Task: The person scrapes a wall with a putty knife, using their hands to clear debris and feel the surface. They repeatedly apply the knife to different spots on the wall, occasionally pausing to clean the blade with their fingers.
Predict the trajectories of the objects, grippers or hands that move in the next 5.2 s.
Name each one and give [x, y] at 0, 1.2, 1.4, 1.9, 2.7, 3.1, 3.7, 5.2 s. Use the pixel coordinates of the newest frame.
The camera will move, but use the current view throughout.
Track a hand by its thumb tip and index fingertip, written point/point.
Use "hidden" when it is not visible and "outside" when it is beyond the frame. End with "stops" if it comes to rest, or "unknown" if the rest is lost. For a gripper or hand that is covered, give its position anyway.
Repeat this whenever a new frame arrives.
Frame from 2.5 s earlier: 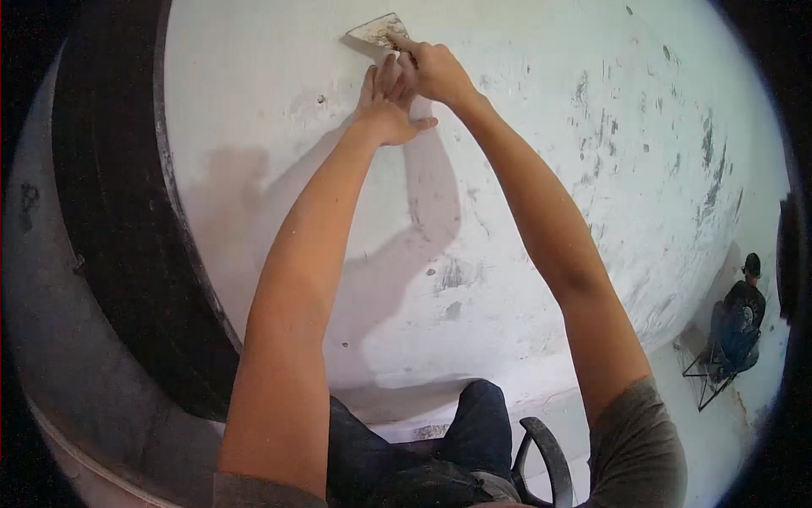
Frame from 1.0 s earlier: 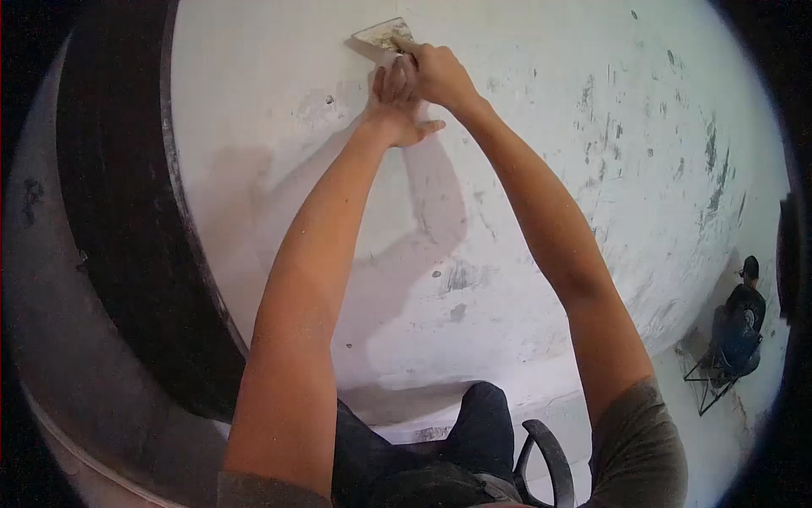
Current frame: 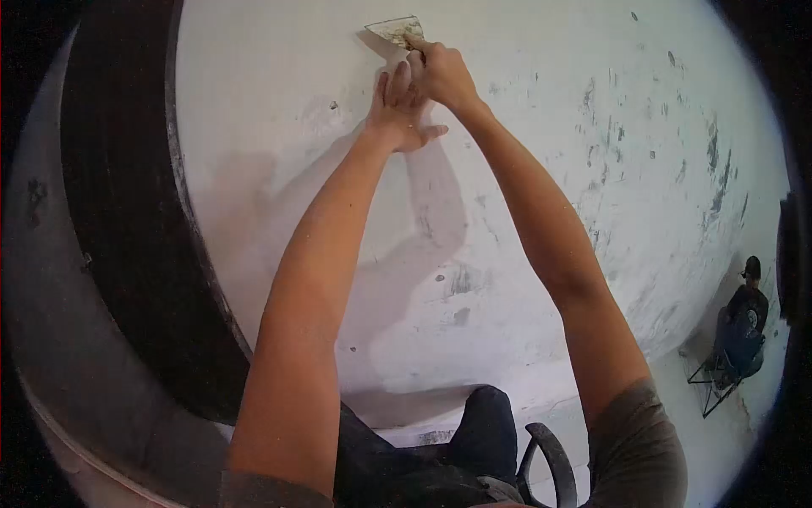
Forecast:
metal putty knife: [398, 33] [400, 34] [400, 35] [395, 35] [395, 40] [397, 30] [370, 83] [369, 84]
right hand: [416, 54]/[409, 38] [410, 57]/[406, 39] [412, 55]/[408, 39] [404, 57]/[406, 50] [414, 55]/[412, 44] [404, 50]/[406, 47] [397, 96]/[393, 70] [405, 101]/[386, 76]

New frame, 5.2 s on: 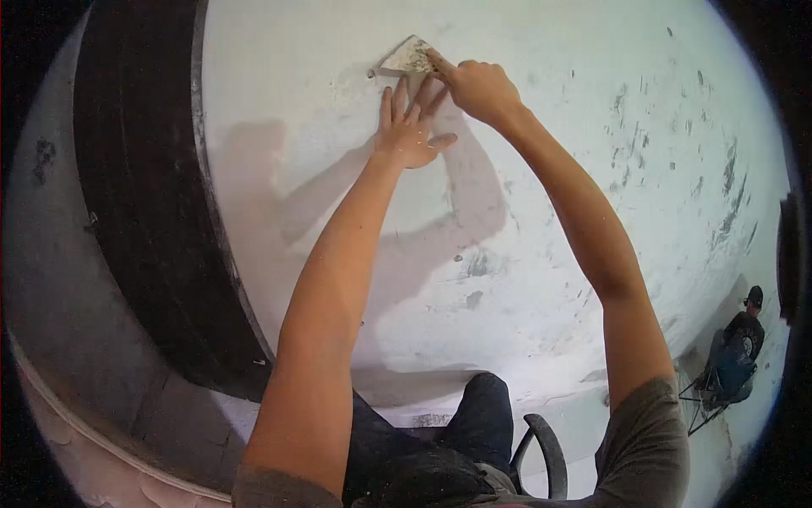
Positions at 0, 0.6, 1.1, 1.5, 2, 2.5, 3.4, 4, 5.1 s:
metal putty knife: [412, 57] [416, 53] [427, 58] [437, 48] [443, 47] [445, 43] [439, 26] [460, 163] [409, 311]
right hand: [447, 79]/[430, 52] [449, 77]/[430, 45] [435, 96]/[437, 58] [435, 78]/[440, 59] [441, 78]/[443, 59] [440, 71]/[447, 55] [430, 53]/[435, 43] [473, 201]/[468, 174] [419, 342]/[405, 342]

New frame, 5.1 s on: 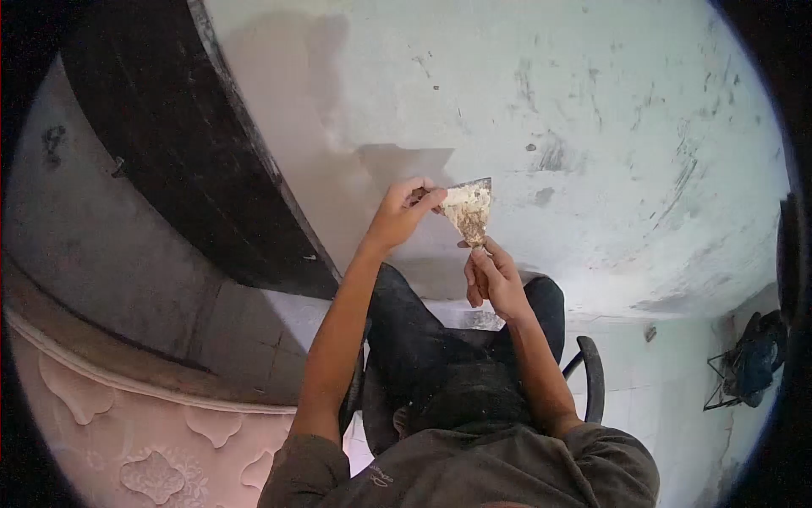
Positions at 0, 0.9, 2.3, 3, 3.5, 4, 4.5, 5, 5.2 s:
metal putty knife: [468, 210] [422, 179] [386, 155] [381, 152] [378, 148] [369, 145] stops
left hand: [447, 194]/[448, 201] [392, 190]/[399, 193] [407, 202]/[386, 165] [405, 207]/[382, 166] [406, 202]/[381, 160] [407, 200]/[378, 157] stops
right hand: [477, 247]/[462, 245] [448, 206]/[451, 208] [409, 185]/[418, 180] [398, 182]/[405, 182] [405, 169]/[414, 168] [401, 166]/[409, 167] stops

